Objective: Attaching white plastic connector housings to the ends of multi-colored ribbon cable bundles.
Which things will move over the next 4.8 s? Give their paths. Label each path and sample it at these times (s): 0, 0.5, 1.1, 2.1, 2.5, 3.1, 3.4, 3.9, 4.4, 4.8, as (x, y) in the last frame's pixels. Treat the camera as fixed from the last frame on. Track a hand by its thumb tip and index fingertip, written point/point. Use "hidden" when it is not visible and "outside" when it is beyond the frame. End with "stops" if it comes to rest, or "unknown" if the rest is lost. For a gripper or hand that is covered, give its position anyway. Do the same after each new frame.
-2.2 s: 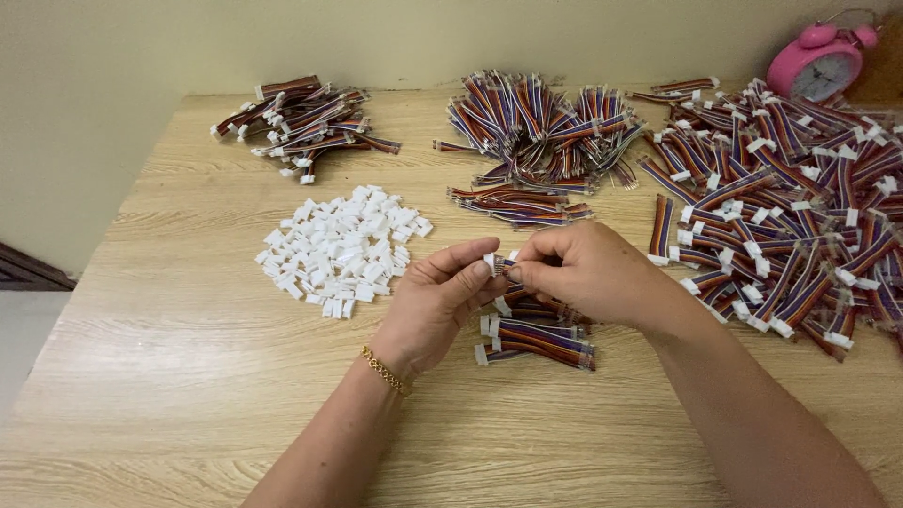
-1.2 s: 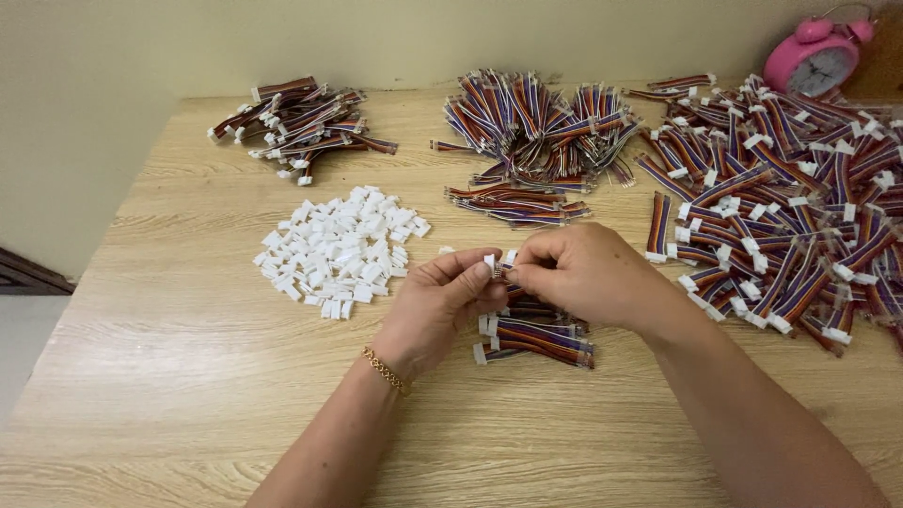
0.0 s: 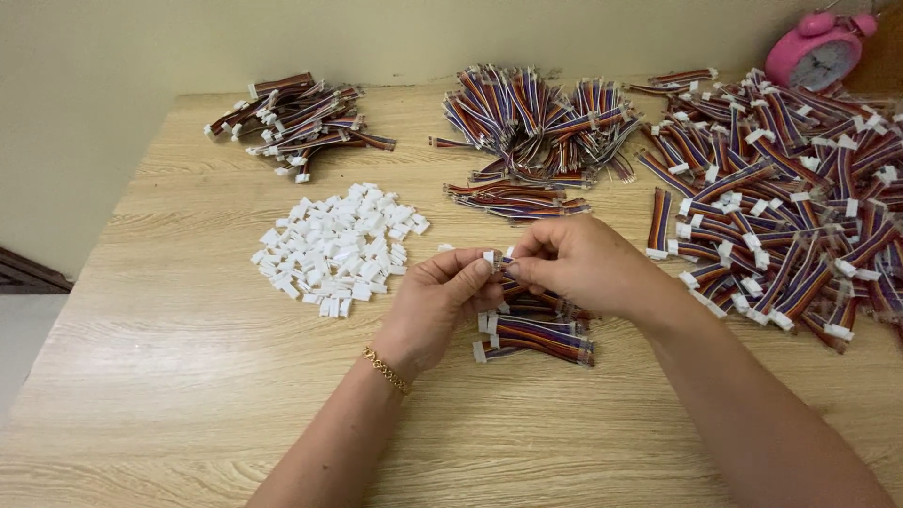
right hand: (515, 272)/(517, 272) (516, 274)/(521, 274) (521, 275)/(521, 277) (526, 272)/(524, 276) (530, 268)/(524, 279) (528, 271)/(534, 294) (531, 266)/(538, 293) (528, 269)/(530, 292) stops

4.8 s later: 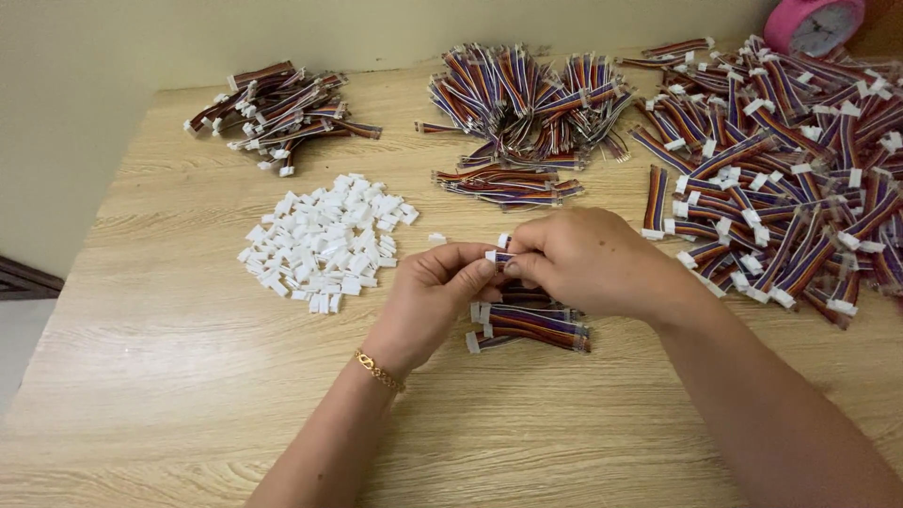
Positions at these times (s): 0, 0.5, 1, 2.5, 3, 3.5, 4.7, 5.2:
multi-colored ribbon cable: (505, 260) (504, 258) (530, 258) hidden hidden hidden hidden hidden
multi-colored ribbon cable: hidden hidden hidden (542, 169) (547, 118) (477, 171) (497, 171) (506, 166)
left hand: (487, 261)/(497, 251) (494, 264)/(498, 254) (486, 266)/(480, 243) (470, 172)/(475, 135) (464, 158)/(463, 122) (524, 179)/(541, 188) (529, 197)/(540, 193) (530, 196)/(539, 191)
right hand: (521, 261)/(523, 283) (517, 263)/(519, 277) (589, 185)/(588, 173) (574, 158)/(571, 156) (605, 90)/(604, 88) (539, 184)/(541, 168) (554, 197)/(552, 184) (561, 193)/(558, 182)

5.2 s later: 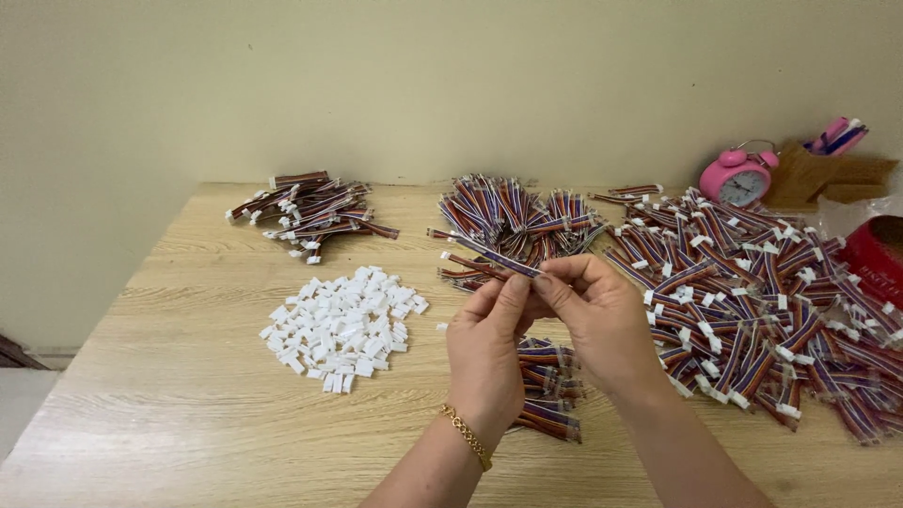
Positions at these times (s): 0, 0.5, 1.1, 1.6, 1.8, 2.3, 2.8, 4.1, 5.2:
multi-colored ribbon cable: (499, 260) (494, 263) (488, 268) (486, 268) (487, 269) (492, 273) (503, 275) (511, 285) (486, 298)
left hand: (518, 284)/(524, 281) (513, 284)/(519, 289) (509, 278)/(512, 270) (508, 277)/(512, 274) (503, 275)/(507, 272) (484, 263)/(489, 263) (478, 263)/(482, 257) (500, 270)/(506, 266) (424, 326)/(429, 316)
right hand: (542, 283)/(539, 275) (540, 286)/(537, 279) (529, 285)/(530, 276) (532, 282)/(534, 277) (535, 283)/(536, 277) (534, 289)/(535, 279) (539, 282)/(532, 266) (524, 293)/(505, 299) (497, 309)/(492, 320)

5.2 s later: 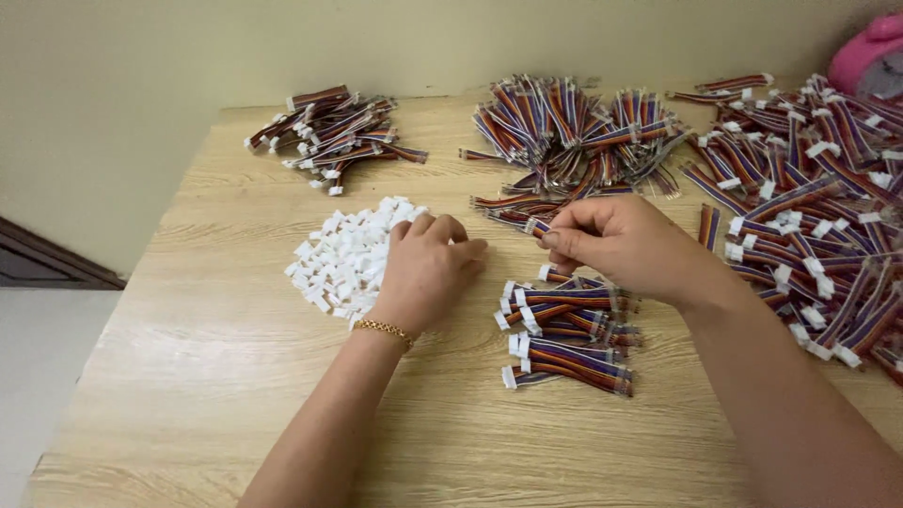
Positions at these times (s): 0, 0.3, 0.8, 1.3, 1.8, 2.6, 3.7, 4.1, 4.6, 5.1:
white connector housing: hidden hidden (519, 260) (526, 264) (535, 267) stops
multi-colored ribbon cable: (540, 230) (548, 241) (550, 268) stops
left hand: (474, 261)/(480, 250) (499, 257)/(499, 250) (511, 259)/(523, 237) (515, 267)/(529, 247) (521, 269)/(535, 250) (529, 277)/(538, 256) (531, 274)/(542, 264) stops
right hand: (553, 243)/(548, 255) (558, 247)/(552, 266) (559, 273)/(560, 287) (572, 281)/(579, 304) (574, 282)/(578, 307) (578, 279)/(586, 303) (578, 280)/(589, 301) (580, 280)/(584, 299) (581, 272)/(583, 304) (580, 274)/(571, 291)

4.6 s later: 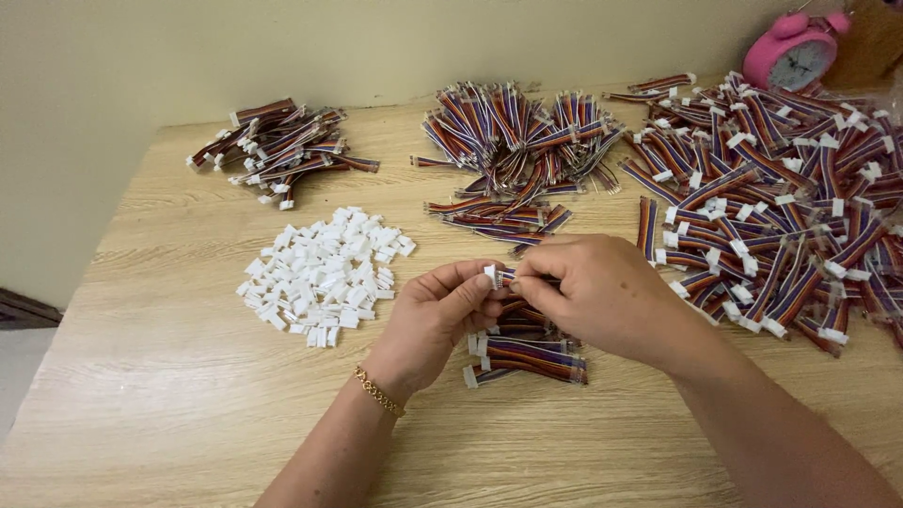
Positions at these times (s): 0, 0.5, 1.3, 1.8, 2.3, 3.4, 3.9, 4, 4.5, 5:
left hand: (484, 277)/(496, 269) (484, 278)/(497, 269) (486, 279)/(498, 269) (488, 279)/(501, 269) (494, 283)/(507, 272) stops
right hand: (532, 277)/(537, 309) (532, 279)/(525, 296) (527, 287)/(522, 290) (531, 285)/(528, 292) (533, 281)/(531, 294) (532, 289)/(539, 309) (527, 296)/(528, 310) (528, 287)/(525, 306) (527, 285)/(521, 305) (523, 289)/(524, 296)

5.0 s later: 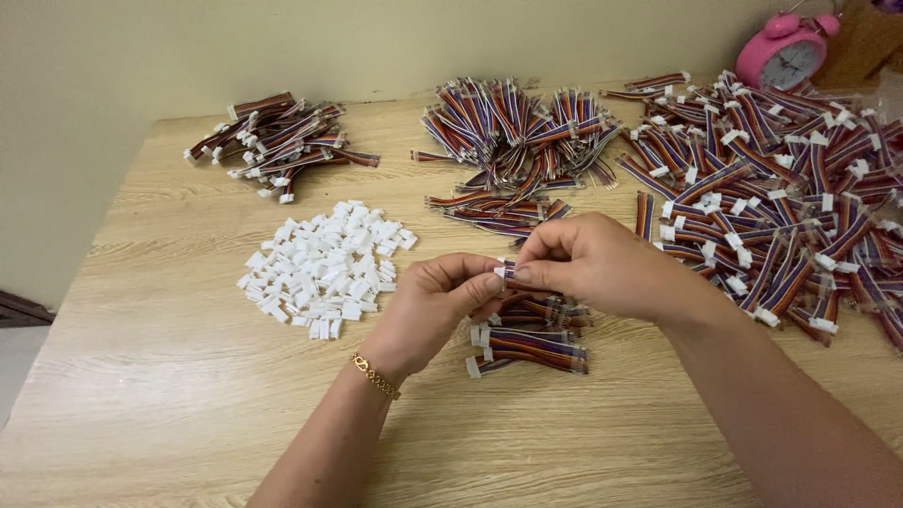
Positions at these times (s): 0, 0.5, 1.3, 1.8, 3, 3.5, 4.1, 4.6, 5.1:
left hand: (495, 278)/(502, 271) (494, 275)/(501, 270) (495, 275)/(501, 271) (468, 262)/(468, 243) (548, 220)/(548, 218) (535, 214)/(534, 213) (570, 185)/(556, 192) (566, 193)/(551, 192) (534, 88)/(535, 89)
right hand: (522, 277)/(522, 284) (523, 272)/(521, 279) (526, 274)/(546, 289) (689, 182)/(664, 150) unknown

